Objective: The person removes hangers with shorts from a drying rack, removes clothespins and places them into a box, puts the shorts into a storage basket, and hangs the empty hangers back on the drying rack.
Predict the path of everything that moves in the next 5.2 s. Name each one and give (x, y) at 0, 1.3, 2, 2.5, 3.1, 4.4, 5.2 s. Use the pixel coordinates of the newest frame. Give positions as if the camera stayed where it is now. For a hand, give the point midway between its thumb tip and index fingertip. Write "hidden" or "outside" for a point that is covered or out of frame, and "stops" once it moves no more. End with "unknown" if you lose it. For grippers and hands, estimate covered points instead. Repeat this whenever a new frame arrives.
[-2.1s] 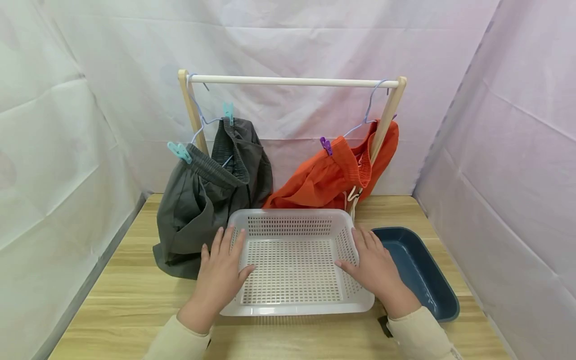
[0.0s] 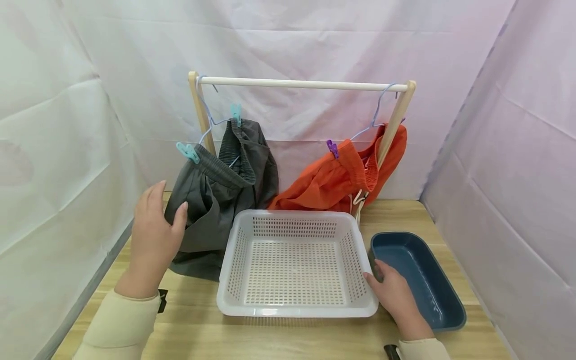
dark gray shorts: (220, 196) (220, 196) (217, 197) (218, 197) (217, 194) (206, 193) (189, 200)
light blue wire hanger: (212, 125) (212, 125) (209, 126) (211, 126) (209, 121) (194, 113) (165, 122)
teal clothespin: (237, 114) (238, 115) (240, 116) (242, 116) (241, 112) (234, 104) (217, 107)
teal clothespin: (188, 152) (187, 152) (179, 152) (180, 150) (175, 147) (152, 144) (117, 161)
left hand: (173, 194) (178, 175) (167, 179) (166, 180) (159, 176) (135, 175) (101, 195)

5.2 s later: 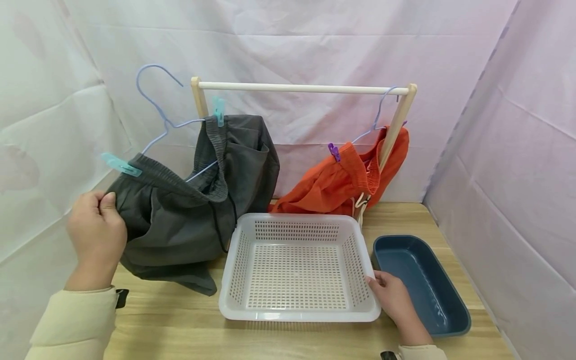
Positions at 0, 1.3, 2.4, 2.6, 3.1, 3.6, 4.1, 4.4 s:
dark gray shorts: (192, 203) (162, 209) (162, 201) (176, 205) (200, 212) (221, 216) (241, 224) (249, 230)
light blue wire hanger: (168, 126) (68, 114) (42, 87) (75, 93) (139, 114) (178, 130) (206, 144) (223, 156)
teal clothespin: (220, 111) (151, 84) (151, 56) (178, 68) (228, 94) (262, 115) (285, 134) (299, 149)
teal clothespin: (121, 165) (17, 178) (2, 157) (22, 155) (81, 161) (119, 170) (146, 179) (162, 188)
left hand: (105, 198) (27, 214) (9, 188) (33, 189) (78, 188) (111, 196) (135, 202) (150, 208)
right hand: (370, 279) (371, 278) (370, 278) (370, 278) (370, 279) (370, 279) (374, 268) (373, 245)

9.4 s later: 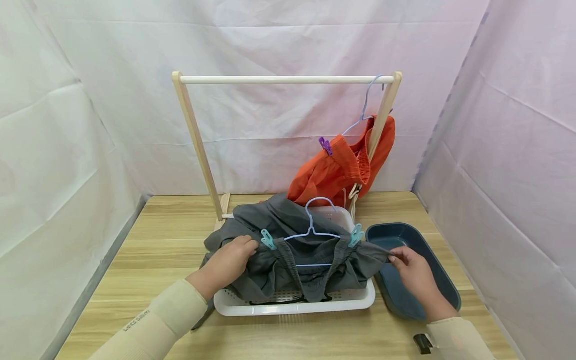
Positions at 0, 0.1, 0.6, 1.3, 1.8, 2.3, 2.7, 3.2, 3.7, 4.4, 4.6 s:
right hand: (392, 260) (392, 260) (391, 259) (387, 258) (388, 258) (386, 253) (378, 237) (364, 233) (356, 235) (355, 239) (355, 240)

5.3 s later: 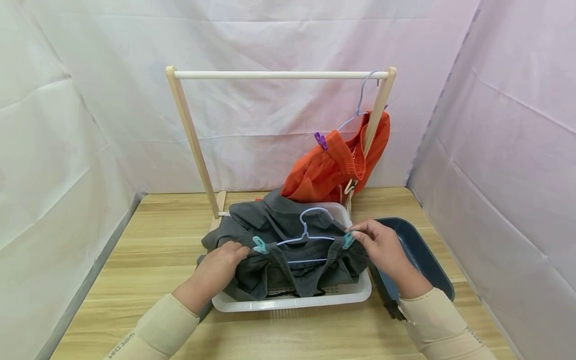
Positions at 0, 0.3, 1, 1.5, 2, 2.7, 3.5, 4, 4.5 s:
teal clothespin: (349, 239) (349, 239) (350, 238) (352, 234) (363, 225) (374, 217) (381, 216) (384, 221) (383, 226)
right hand: (352, 234) (353, 234) (354, 234) (356, 230) (368, 221) (378, 213) (380, 217) (382, 223) (383, 228)

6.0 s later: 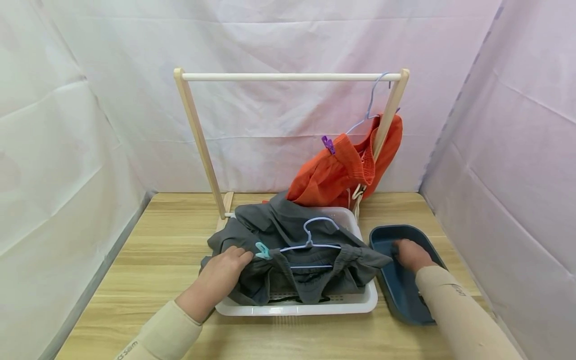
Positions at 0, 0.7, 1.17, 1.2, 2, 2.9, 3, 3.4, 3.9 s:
right hand: (400, 255) (395, 252) (396, 254) (396, 254) (396, 248) (407, 232) (408, 230) (406, 230) (398, 233)

